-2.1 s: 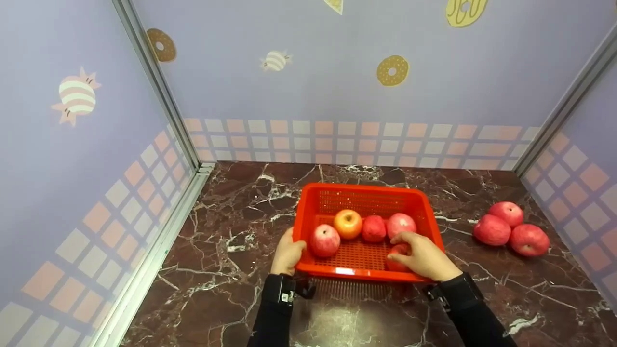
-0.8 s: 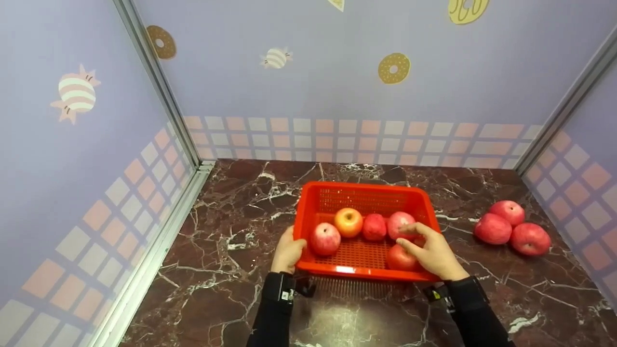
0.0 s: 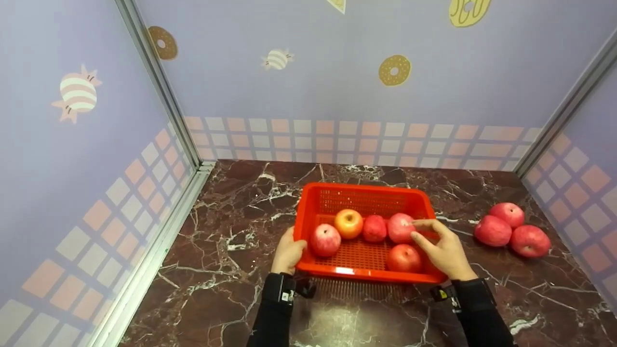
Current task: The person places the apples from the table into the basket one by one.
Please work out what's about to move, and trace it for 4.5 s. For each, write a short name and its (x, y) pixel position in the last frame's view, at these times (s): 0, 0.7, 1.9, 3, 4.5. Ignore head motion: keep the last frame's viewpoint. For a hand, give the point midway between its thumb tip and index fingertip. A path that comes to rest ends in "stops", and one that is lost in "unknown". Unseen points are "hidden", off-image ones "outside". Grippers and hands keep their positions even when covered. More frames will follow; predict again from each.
right hand: (409, 225) (445, 217) (487, 213) (474, 216) (471, 223)

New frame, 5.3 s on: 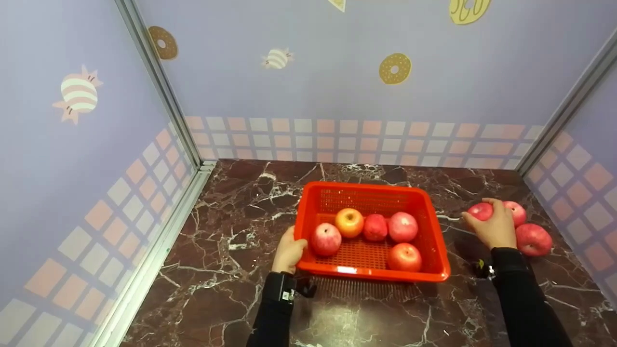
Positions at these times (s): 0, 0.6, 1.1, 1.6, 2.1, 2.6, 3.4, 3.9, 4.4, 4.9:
red apple: (481, 216) (469, 200) (451, 191) (420, 190) (387, 201) (370, 209) (360, 235) (358, 244) (359, 248) (361, 252)
right hand: (470, 203) (459, 187) (440, 180) (409, 180) (375, 190) (356, 201) (344, 231) (342, 243) stops

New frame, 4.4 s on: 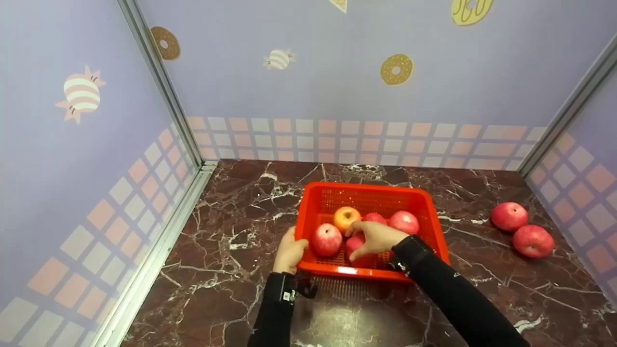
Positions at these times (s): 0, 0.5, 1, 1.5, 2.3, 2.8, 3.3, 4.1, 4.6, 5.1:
right hand: (345, 244) (345, 242) (345, 236) (346, 234) (354, 219) (383, 195) (428, 184) (486, 193) (512, 198) (520, 209)

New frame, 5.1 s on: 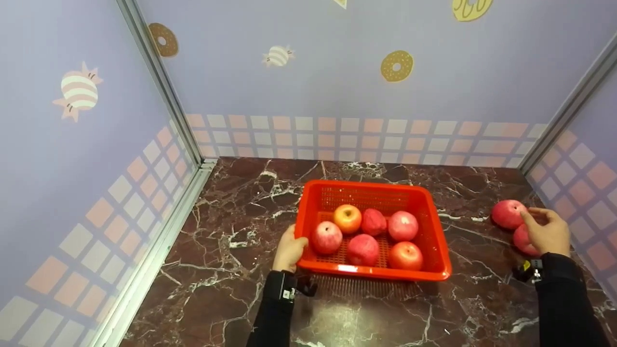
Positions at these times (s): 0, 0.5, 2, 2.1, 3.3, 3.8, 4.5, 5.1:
red apple: (528, 239) (530, 238) (535, 243) (534, 244) (537, 243) (538, 237) (528, 224) (497, 212)
right hand: (520, 207) (518, 214) (525, 230) (525, 230) (527, 230) (528, 225) (517, 211) (486, 200)

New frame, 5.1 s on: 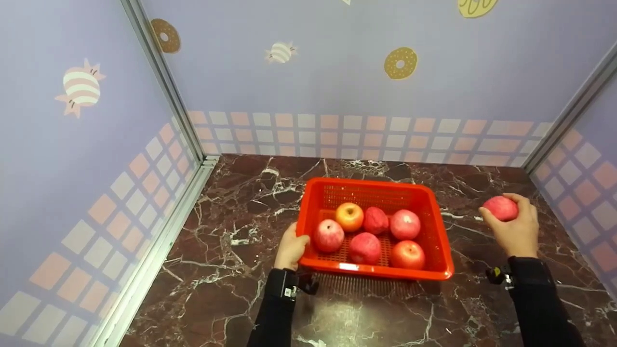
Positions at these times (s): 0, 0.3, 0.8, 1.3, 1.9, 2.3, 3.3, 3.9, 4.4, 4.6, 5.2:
red apple: (500, 211) (479, 211) (445, 221) (424, 228) (405, 230) (399, 232) (381, 237) stops
right hand: (490, 199) (467, 201) (433, 215) (410, 223) (393, 229) (390, 228) (391, 231) (393, 229) (396, 224) (398, 222) (404, 219)

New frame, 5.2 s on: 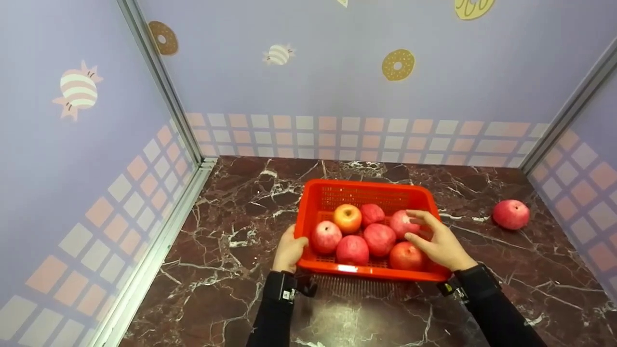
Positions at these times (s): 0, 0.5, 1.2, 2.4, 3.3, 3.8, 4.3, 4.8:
red apple: (511, 214) (511, 214) (511, 214) (508, 213) (506, 214) (502, 220) (497, 224) (500, 225)
right hand: (403, 221) (416, 214) (467, 190) (506, 204) (497, 209) (496, 210) (490, 214) (491, 215)

